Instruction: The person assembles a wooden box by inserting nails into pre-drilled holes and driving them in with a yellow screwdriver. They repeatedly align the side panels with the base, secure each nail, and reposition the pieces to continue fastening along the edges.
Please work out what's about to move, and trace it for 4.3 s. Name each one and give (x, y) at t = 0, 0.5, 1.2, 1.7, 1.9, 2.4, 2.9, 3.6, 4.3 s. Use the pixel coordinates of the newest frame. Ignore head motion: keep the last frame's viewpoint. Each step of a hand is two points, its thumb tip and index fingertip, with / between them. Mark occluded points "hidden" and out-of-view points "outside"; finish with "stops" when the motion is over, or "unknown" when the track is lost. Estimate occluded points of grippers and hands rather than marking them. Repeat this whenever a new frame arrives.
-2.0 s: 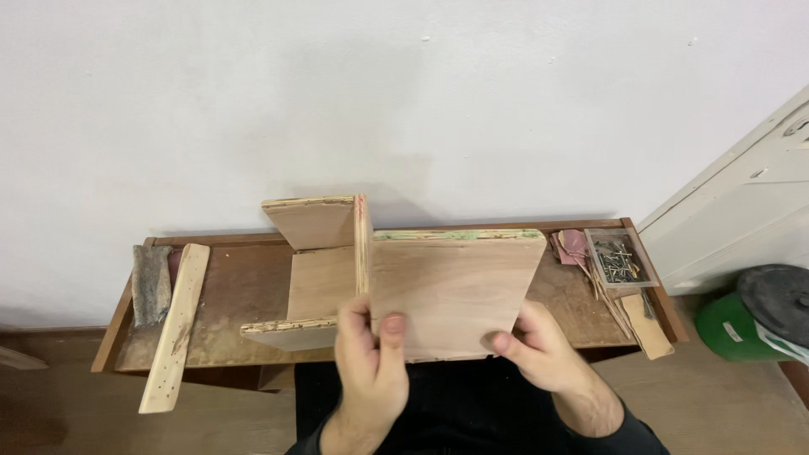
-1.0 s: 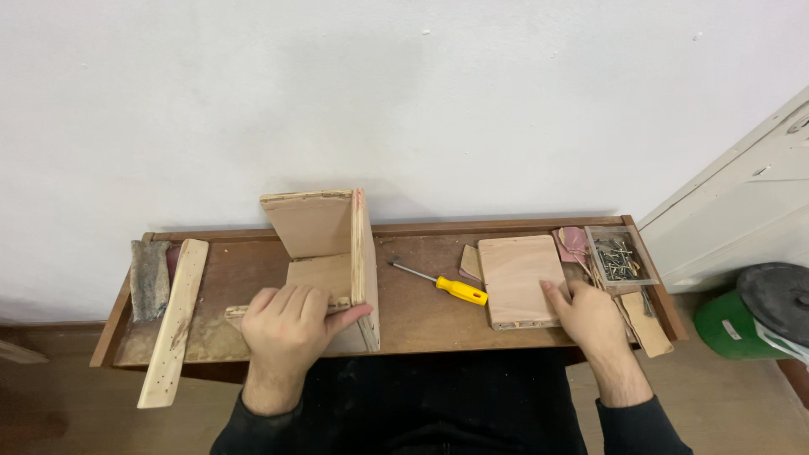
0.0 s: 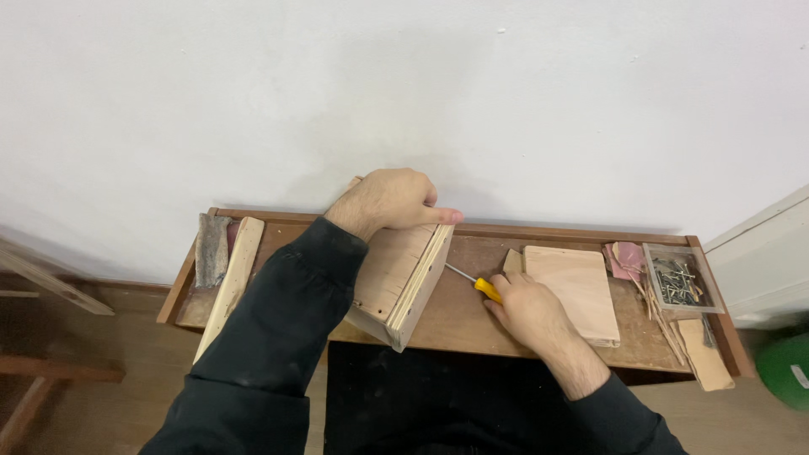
yellow-handled screwdriver: (480, 284) (542, 279) (524, 270) (519, 274) (520, 278) (526, 269) (526, 270) (513, 285) (496, 344)
left hand: (461, 222)/(421, 222) (454, 203)/(409, 220) stops
right hand: (486, 305)/(495, 285) (565, 288)/(553, 280) (548, 276)/(532, 278) (538, 289)/(541, 273) (559, 278)/(535, 297) (546, 290)/(550, 256) (544, 289)/(555, 265) (530, 304)/(538, 276) (512, 354)/(512, 357)

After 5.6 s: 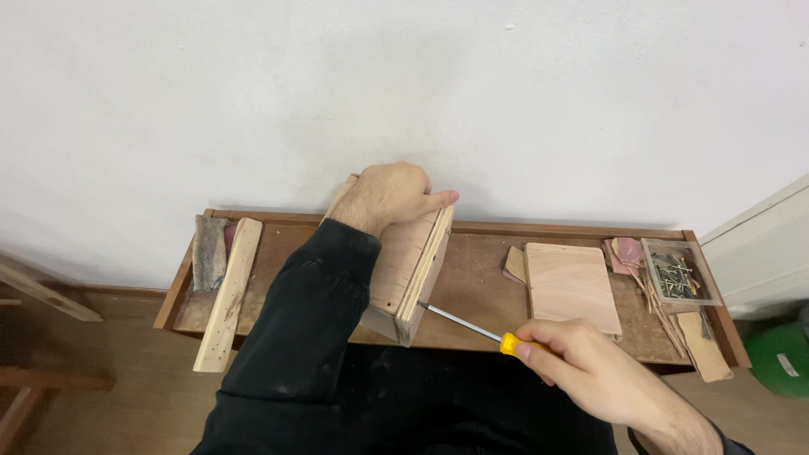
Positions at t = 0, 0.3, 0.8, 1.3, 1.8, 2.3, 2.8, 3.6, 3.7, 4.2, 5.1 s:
partly assembled plywood box: (406, 276) (400, 268) (400, 266) (399, 266) (400, 266) (400, 266) (400, 265) (400, 264) (400, 265) (396, 266) (392, 264)
plywood panel with drilled holes: (392, 257) (386, 248) (386, 245) (385, 245) (386, 245) (387, 245) (386, 245) (386, 245) (387, 245) (383, 248) (378, 247)
yellow-handled screwdriver: (507, 343) (504, 319) (508, 315) (508, 307) (511, 309) (520, 307) (493, 299) (490, 285) stops
small metal screw: (421, 303) (420, 292) (421, 289) (421, 290) (424, 289) (423, 288) (423, 288) (422, 286) (423, 285) (514, 272) hidden
left hand: (457, 195)/(412, 215) (445, 184)/(406, 205) (444, 180)/(408, 199) (443, 179)/(406, 199) (444, 180)/(408, 200) (444, 181)/(407, 201) (445, 182)/(407, 202) (445, 181)/(412, 188) (445, 180)/(412, 189) (448, 183)/(412, 193) (438, 179)/(406, 193)
right hand: (516, 345)/(516, 367) (512, 313)/(510, 347) (509, 338)/(515, 301) (519, 322)/(515, 299) (517, 319)/(523, 303) (531, 315)/(530, 304) (493, 305)/(504, 301) (425, 287)/(423, 294) (425, 285)/(423, 301) (517, 278)/(513, 276) (441, 234)/(436, 234)

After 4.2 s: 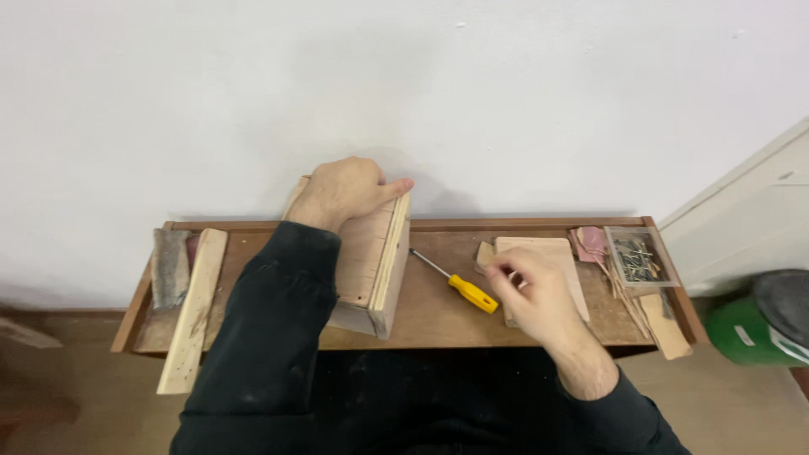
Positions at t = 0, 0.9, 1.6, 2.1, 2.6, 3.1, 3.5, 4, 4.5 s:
yellow-handled screwdriver: (455, 282) (455, 282) (455, 282) (455, 282) (455, 282) (455, 282) (455, 282) (481, 265) (486, 268)
small metal screw: hidden (407, 223) (407, 218) (408, 220) (410, 220) (622, 230) hidden hidden hidden
right hand: (487, 273)/(484, 271) (411, 233)/(407, 233) (405, 223)/(404, 219) (407, 223)/(409, 218) (414, 223)/(412, 223) (618, 235)/(611, 238) (560, 260)/(567, 257) (485, 284)/(493, 277) (501, 269)/(493, 267)

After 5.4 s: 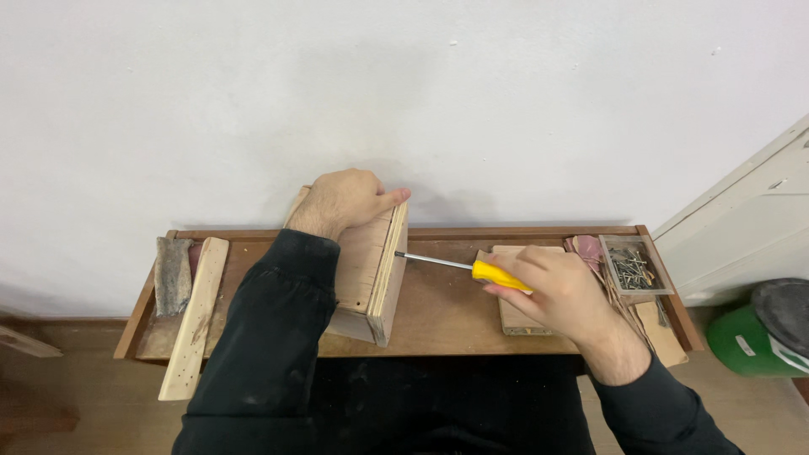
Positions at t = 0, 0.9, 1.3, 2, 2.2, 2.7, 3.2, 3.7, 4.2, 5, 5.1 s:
yellow-handled screwdriver: (479, 269) (480, 268) (481, 269) (482, 266) (481, 272) (485, 270) (481, 280) (482, 279) (479, 289) (486, 276) (486, 271)
right hand: (487, 279)/(485, 257) (494, 278)/(493, 257) (497, 281)/(494, 262) (511, 271)/(503, 270) (488, 291)/(494, 259) (510, 274)/(514, 275) (501, 281)/(482, 283) (498, 271)/(492, 298) (489, 279)/(479, 307) (497, 296)/(496, 270) (499, 287)/(497, 260)

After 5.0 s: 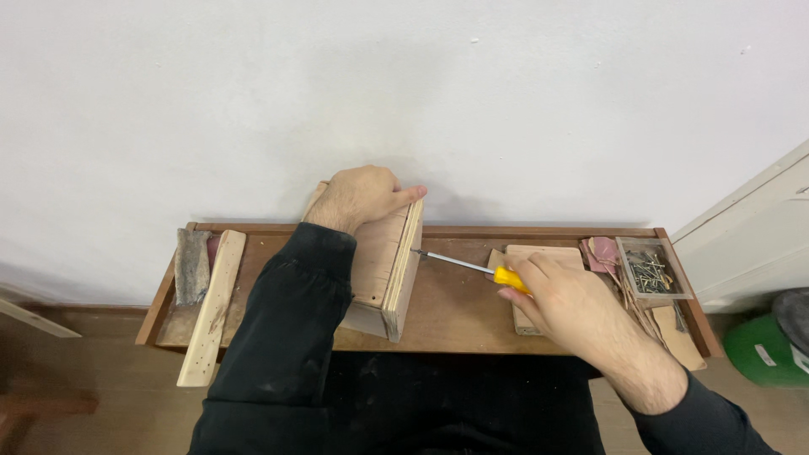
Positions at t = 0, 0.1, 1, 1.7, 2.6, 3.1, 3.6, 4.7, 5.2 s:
yellow-handled screwdriver: (499, 274) (500, 270) (502, 270) (505, 263) (506, 260) (505, 272) (507, 268) (509, 273) (516, 275)
right hand: (510, 296)/(510, 269) (512, 286)/(510, 259) (511, 284)/(511, 268) (516, 283)/(515, 255) (515, 275)/(514, 249) (513, 282)/(513, 257) (522, 281)/(519, 265) (512, 288)/(512, 263) (509, 287)/(516, 277)

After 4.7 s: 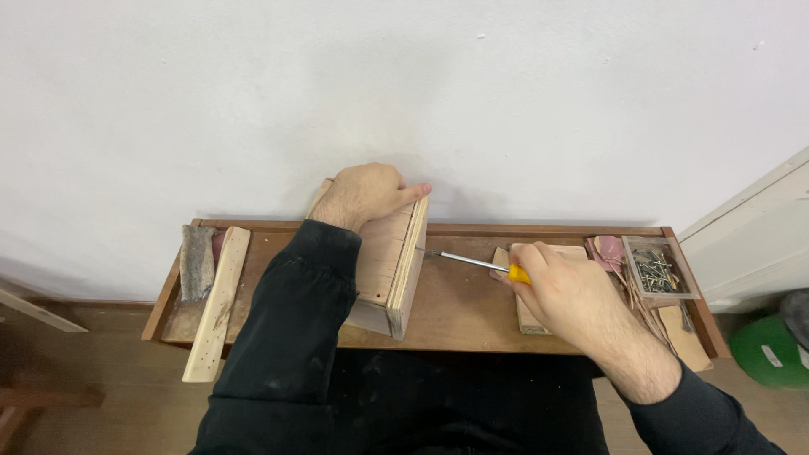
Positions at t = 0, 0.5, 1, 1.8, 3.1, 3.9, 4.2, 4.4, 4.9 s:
partly assembled plywood box: (387, 268) (388, 268) (387, 268) (387, 269) (388, 279) (388, 279) (385, 277) (387, 280) (379, 307)
plywood panel with drilled holes: (373, 249) (374, 249) (372, 250) (371, 250) (489, 287) (567, 288) (563, 295) stops
yellow-handled screwdriver: (513, 272) (520, 273) (473, 286) stops
small metal screw: (427, 250) (424, 250) (424, 250) (496, 238) hidden hidden hidden hidden hidden
left hand: (431, 182)/(399, 194) (432, 185)/(400, 197) (430, 185)/(399, 195) (430, 184)/(399, 198) (602, 223)/(508, 243) (321, 303)/(336, 289) (415, 336)/(370, 292) (422, 320)/(363, 311) (445, 237)/(381, 247)
right hand: (516, 287)/(517, 262) (513, 285)/(520, 276) (467, 290)/(478, 288) (494, 247)/(491, 238) (535, 350)/(508, 303) (603, 292)/(592, 303) (594, 299)/(607, 320) (599, 296)/(622, 329) (580, 292)/(590, 307)

